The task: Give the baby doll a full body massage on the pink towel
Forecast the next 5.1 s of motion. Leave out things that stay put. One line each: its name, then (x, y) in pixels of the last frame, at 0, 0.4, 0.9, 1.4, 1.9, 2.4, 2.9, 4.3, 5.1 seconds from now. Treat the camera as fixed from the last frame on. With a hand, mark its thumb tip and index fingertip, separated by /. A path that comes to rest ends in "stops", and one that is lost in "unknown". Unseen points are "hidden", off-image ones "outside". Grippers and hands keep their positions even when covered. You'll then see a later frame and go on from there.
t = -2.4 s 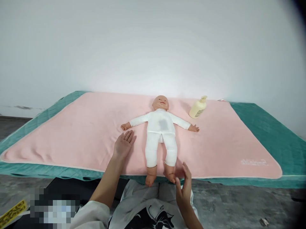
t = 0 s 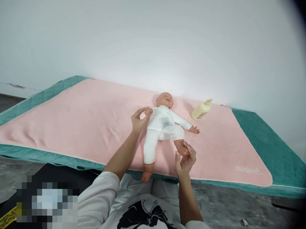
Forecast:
left hand: (151, 114)/(147, 109) (129, 108)/(128, 107) (129, 110)/(128, 110) (130, 106)/(130, 106) (158, 124)/(157, 117) (158, 125)/(159, 122) (156, 120)/(155, 115) (128, 108)/(129, 109) (158, 122)/(155, 113)
right hand: (178, 152)/(189, 148) (176, 168)/(186, 162) (171, 172)/(176, 166) (179, 170)/(190, 169) (179, 153)/(192, 151) (174, 143)/(184, 140) (176, 148)/(187, 145) (175, 170)/(183, 165) (179, 147)/(190, 143)

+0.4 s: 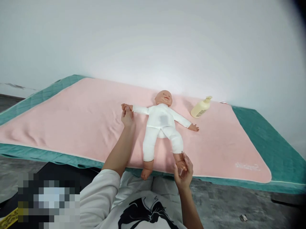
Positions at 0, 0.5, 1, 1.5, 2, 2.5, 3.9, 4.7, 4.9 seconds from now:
left hand: (128, 107)/(127, 106) (128, 108)/(127, 108) (129, 104)/(128, 104) (157, 123)/(156, 115) (157, 123)/(159, 120) (155, 118)/(154, 113) (127, 106)/(128, 107) (157, 120)/(154, 112) (159, 125)/(159, 116)
right hand: (176, 165)/(185, 159) (170, 169)/(175, 163) (178, 168)/(189, 166) (178, 151)/(191, 148) (173, 141)/(183, 137) (175, 145)/(186, 142) (174, 167)/(182, 162) (178, 144)/(189, 140) (177, 141)/(187, 136)

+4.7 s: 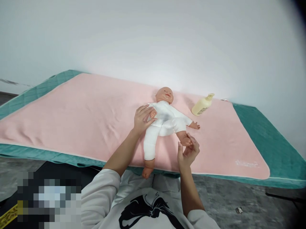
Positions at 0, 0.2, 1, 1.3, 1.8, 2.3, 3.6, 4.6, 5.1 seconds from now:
left hand: (158, 119)/(154, 110) (160, 123)/(160, 114) (150, 113)/(149, 105) (135, 103)/(139, 101) (123, 102)/(128, 102) (122, 104)/(128, 106) (155, 117)/(154, 110) (149, 112)/(148, 105) (125, 102)/(129, 103)
right hand: (180, 143)/(191, 139) (179, 140)/(189, 135) (178, 144)/(189, 140) (180, 155)/(190, 152) (177, 166)/(186, 162) (173, 168)/(179, 162) (179, 154)/(194, 153) (177, 148)/(191, 146) (178, 161)/(190, 159)

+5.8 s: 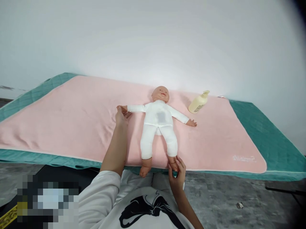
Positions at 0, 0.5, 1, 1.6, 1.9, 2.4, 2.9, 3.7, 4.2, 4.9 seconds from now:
left hand: (119, 107)/(123, 107) (119, 101)/(124, 100) (147, 116)/(147, 108) (152, 123)/(152, 114) (152, 123)/(152, 114) (138, 107)/(138, 103) (119, 104)/(124, 105) (117, 105)/(122, 106) (130, 104)/(131, 101) (154, 122)/(155, 115)
right hand: (171, 166)/(176, 161) (178, 164)/(189, 163) (175, 152)/(186, 148) (170, 143)/(177, 139) (170, 142)/(177, 139) (175, 151)/(187, 149) (176, 163)/(183, 159) (175, 164)/(181, 160) (184, 159)/(200, 160) (174, 140)/(184, 138)

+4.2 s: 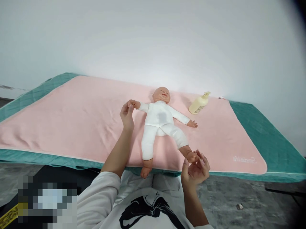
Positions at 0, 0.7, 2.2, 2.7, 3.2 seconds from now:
left hand: (132, 104)/(133, 102) (155, 123)/(157, 115) (121, 104)/(125, 104) (119, 108)/(122, 109) (112, 108)/(112, 102)
right hand: (186, 160)/(202, 161) (175, 141)/(185, 139) (178, 165)/(184, 160) (173, 167)/(178, 161) (175, 169)/(186, 162)

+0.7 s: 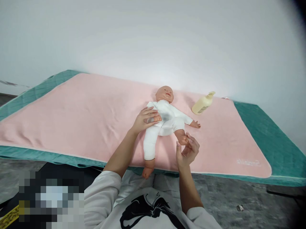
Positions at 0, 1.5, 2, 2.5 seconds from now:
left hand: (158, 123)/(159, 115) (123, 103)/(126, 102) (121, 107)/(124, 107) (113, 107)/(113, 101)
right hand: (178, 142)/(189, 140) (179, 166)/(187, 161) (175, 168)/(180, 162) (177, 170)/(188, 163)

